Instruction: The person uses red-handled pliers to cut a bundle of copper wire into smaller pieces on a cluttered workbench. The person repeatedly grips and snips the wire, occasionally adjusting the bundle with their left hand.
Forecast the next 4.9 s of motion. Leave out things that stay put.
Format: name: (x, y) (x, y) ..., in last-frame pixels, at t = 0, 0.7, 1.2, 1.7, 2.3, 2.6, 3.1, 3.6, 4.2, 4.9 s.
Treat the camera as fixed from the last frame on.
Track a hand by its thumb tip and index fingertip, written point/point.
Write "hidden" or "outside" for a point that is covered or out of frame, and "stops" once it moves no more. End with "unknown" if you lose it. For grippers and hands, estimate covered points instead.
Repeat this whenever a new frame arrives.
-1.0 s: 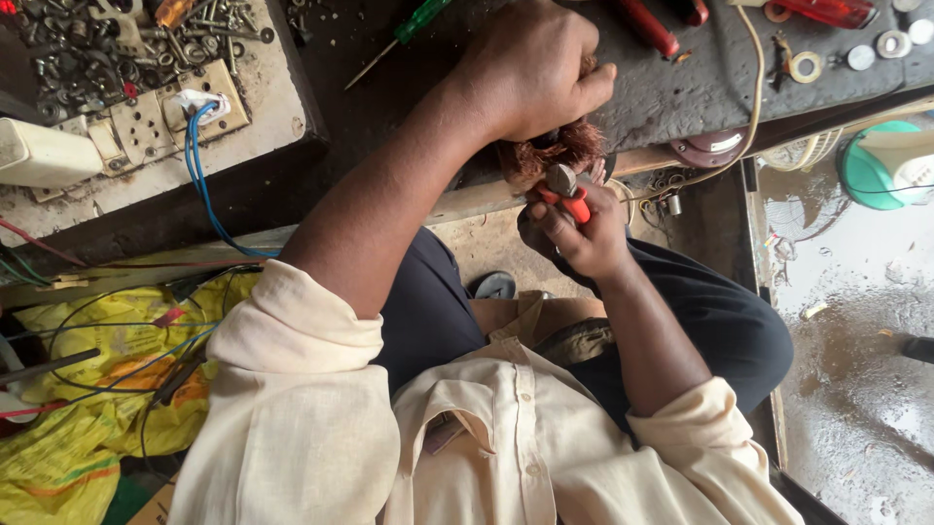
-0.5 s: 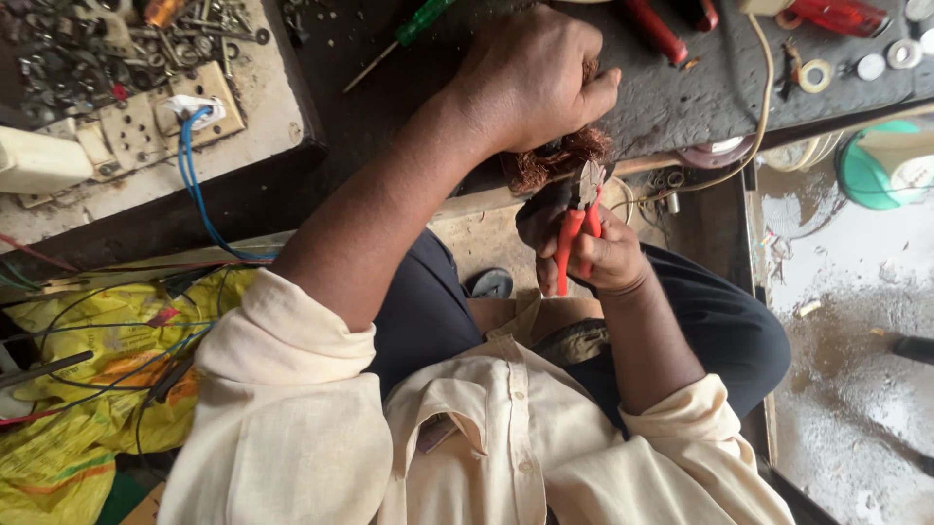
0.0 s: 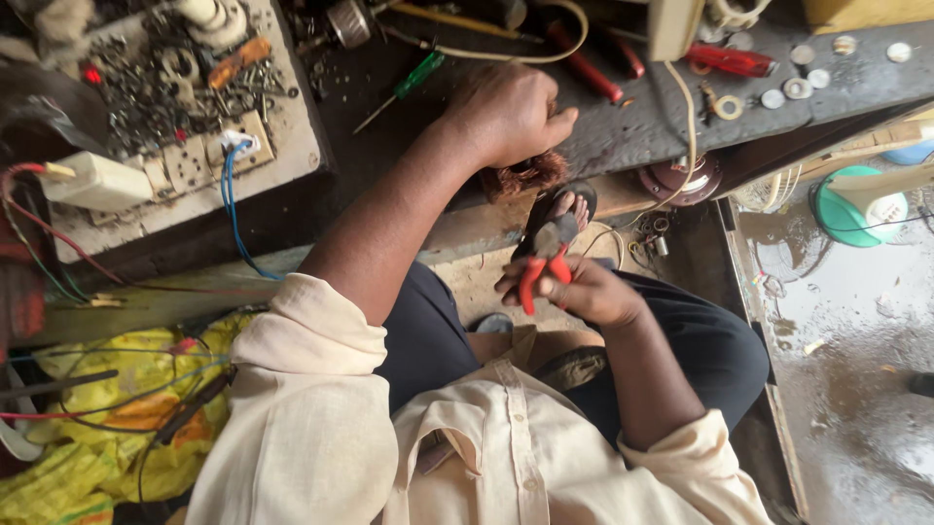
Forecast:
red-handled cutting pliers: (547, 260) (538, 279) (525, 269) (525, 259) (518, 257) (533, 271) (515, 310) (536, 306) (548, 256) (551, 222)
bundle of copper wire windings: (525, 157) (527, 156) (515, 151) (508, 152) (511, 145) (509, 145) (520, 149) (524, 145) stops
left hand: (572, 116)/(534, 119) (511, 163)/(508, 154) (508, 202)/(508, 160) (519, 199)/(492, 168) (507, 183)/(497, 164) (508, 185)/(499, 166) (509, 193)/(506, 156) (516, 186)/(508, 159) (513, 185)/(517, 152) (513, 188)/(516, 153)
right hand: (541, 288)/(510, 274) (526, 285)/(517, 264) (532, 273)/(526, 242) (536, 259)/(526, 229) (524, 263)/(522, 231) (528, 272)/(525, 243) (509, 349)/(508, 311) (529, 342)/(520, 318) (543, 293)/(539, 283) (542, 255)/(547, 238)

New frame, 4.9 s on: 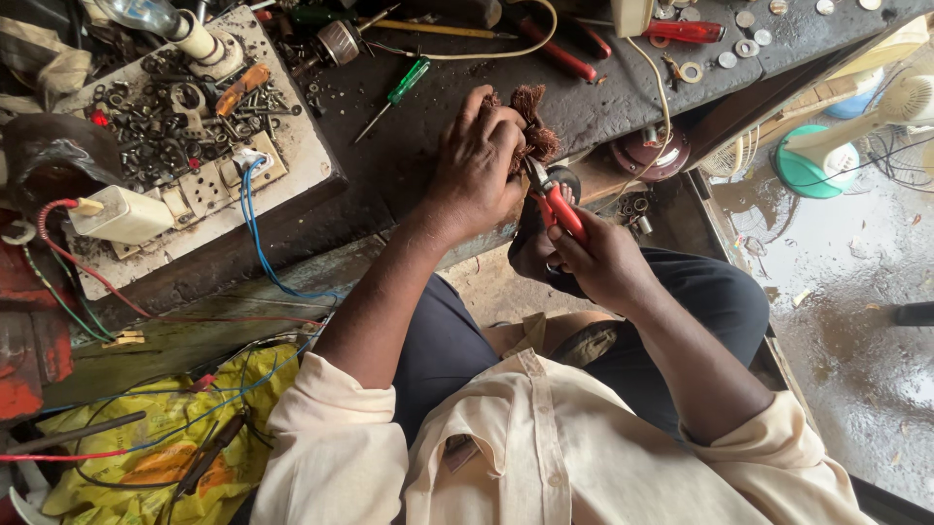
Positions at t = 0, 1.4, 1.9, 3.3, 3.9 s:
red-handled cutting pliers: (553, 203) (551, 206) (548, 207) (553, 239) (565, 210)
bundle of copper wire windings: (522, 130) (523, 135) (525, 144) (532, 139) (537, 146)
left hand: (513, 176)/(514, 142) (522, 185)/(518, 148) (560, 91)/(532, 83) (554, 98)/(527, 104) (556, 100)/(531, 105)
right hand: (550, 234)/(550, 220) (540, 232)/(534, 233) (538, 232)/(534, 233) (550, 261)/(545, 249) (560, 243)/(563, 236)

